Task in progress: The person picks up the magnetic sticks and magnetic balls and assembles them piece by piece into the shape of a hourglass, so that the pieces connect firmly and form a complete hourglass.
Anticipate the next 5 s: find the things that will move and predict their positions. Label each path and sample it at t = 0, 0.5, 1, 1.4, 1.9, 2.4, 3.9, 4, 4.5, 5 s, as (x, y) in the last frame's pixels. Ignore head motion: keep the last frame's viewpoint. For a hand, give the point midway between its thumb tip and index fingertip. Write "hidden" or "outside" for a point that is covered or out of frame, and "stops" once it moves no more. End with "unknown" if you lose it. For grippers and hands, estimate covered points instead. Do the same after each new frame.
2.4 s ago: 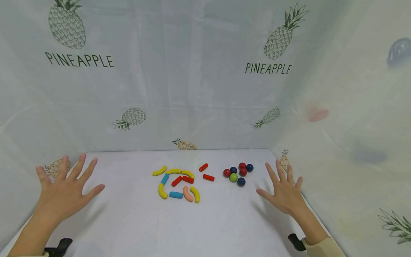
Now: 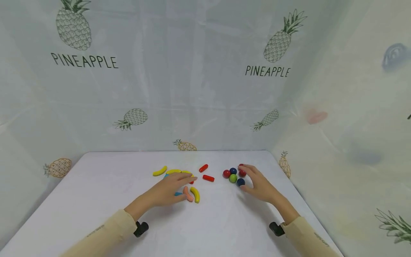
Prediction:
dark blue magnetic ball: (241, 183) (241, 183) (239, 184) (237, 187) (235, 189) (226, 192) (208, 191) (208, 191) (207, 191) (205, 192)
left hand: (192, 191) (196, 200) (192, 198) (193, 195) (193, 195) (194, 196) (198, 194) (198, 194) stops
right hand: (242, 178) (240, 184) (240, 188) (239, 191) (235, 192) (226, 195) (207, 194) stops

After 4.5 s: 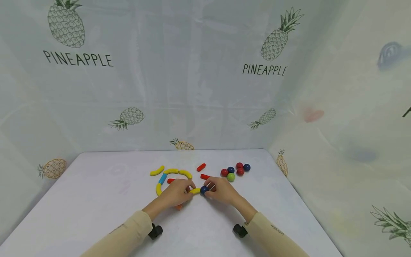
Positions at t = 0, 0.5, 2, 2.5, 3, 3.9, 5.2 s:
yellow curved magnetic stick: (195, 191) (192, 193) (185, 192) (185, 191) (183, 191) (181, 190) (180, 205)
dark blue magnetic ball: (204, 191) (202, 191) (193, 190) (193, 189) (192, 189) (190, 188) (188, 191)
yellow curved magnetic stick: (186, 173) (186, 173) (186, 173) (186, 172) (187, 172) (198, 178) (199, 188)
left hand: (195, 196) (195, 197) (186, 195) (185, 195) (184, 194) (183, 193) (185, 197)
right hand: (205, 193) (203, 193) (185, 175) (185, 175) (188, 175) (199, 181) (200, 190)

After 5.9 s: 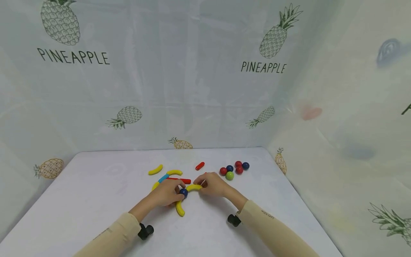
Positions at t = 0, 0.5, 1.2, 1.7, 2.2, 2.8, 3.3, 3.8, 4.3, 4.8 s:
dark blue magnetic ball: (184, 193) (182, 196) (181, 201) (180, 201) (180, 201) (180, 201) (180, 201) (180, 201) (177, 201) (176, 202)
yellow curved magnetic stick: (195, 187) (192, 188) (190, 191) (189, 191) (189, 190) (189, 190) (189, 190) (188, 190) stops
green magnetic ball: (230, 176) (230, 176) (230, 176) (230, 175) (229, 175) (228, 179) (212, 188) (200, 190) (196, 190) (195, 190)
right hand: (197, 190) (194, 191) (193, 192) (210, 183) (231, 178) (230, 181) (213, 189) (200, 192) (196, 192) (194, 192)

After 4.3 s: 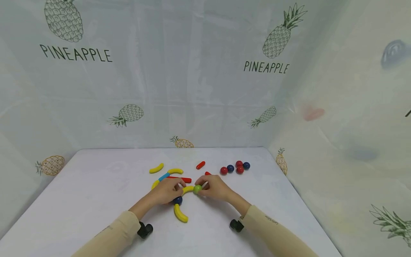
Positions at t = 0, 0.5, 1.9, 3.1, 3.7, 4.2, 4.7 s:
dark blue magnetic ball: (178, 200) (177, 201) (168, 202) stops
yellow curved magnetic stick: (187, 189) (186, 190) (180, 190) stops
green magnetic ball: (197, 189) (196, 189) (190, 189) stops
yellow curved magnetic stick: (175, 171) (175, 171) (175, 171) (180, 171) (191, 174) (198, 174) (202, 183)
left hand: (184, 193) (184, 193) (178, 194) stops
right hand: (197, 191) (195, 191) (185, 172) (183, 174) (194, 176) (201, 177) (206, 187)

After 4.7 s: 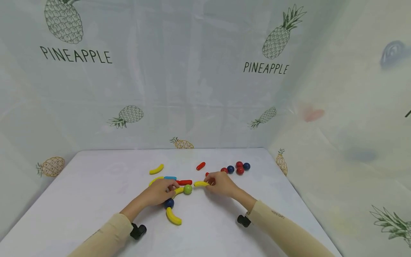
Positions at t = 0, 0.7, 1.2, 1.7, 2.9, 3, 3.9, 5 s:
yellow curved magnetic stick: (172, 218) (176, 221) (186, 223) (193, 225) (201, 223) stops
dark blue magnetic ball: (169, 203) (171, 206) (177, 212) (181, 218) (186, 221) (186, 221) (190, 224) (190, 224)
yellow curved magnetic stick: (178, 191) (179, 193) (177, 198) (175, 208) (177, 212) (176, 212) (177, 217) (177, 217)
green magnetic ball: (187, 189) (189, 190) (186, 191) (184, 194) (180, 199) (180, 200) (179, 203) (179, 204)
yellow curved magnetic stick: (202, 184) (200, 187) (198, 187) (195, 189) (190, 191) stops
left hand: (176, 194) (178, 196) (181, 197) (182, 199) stops
right hand: (206, 188) (203, 192) (200, 191) (198, 193) (194, 194) (194, 194) (205, 185) (222, 178)

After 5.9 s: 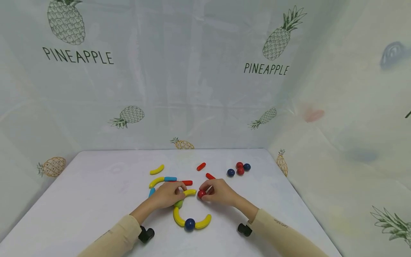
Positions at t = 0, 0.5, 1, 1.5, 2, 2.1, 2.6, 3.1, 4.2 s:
yellow curved magnetic stick: (205, 223) (205, 223) (205, 223) (205, 223) (205, 222) (206, 220) (206, 213) (208, 205) (206, 202)
dark blue magnetic ball: (190, 224) (190, 224) (190, 224) (190, 224) (190, 224) (191, 223) (194, 222) (200, 215) (203, 215)
yellow curved magnetic stick: (177, 217) (177, 217) (177, 217) (177, 217) (177, 217) (177, 217) (180, 219) (185, 218) (188, 218)
right hand: (201, 197) (200, 197) (209, 208) (208, 219) (208, 221) (208, 219) (207, 210) (207, 200) (204, 200)

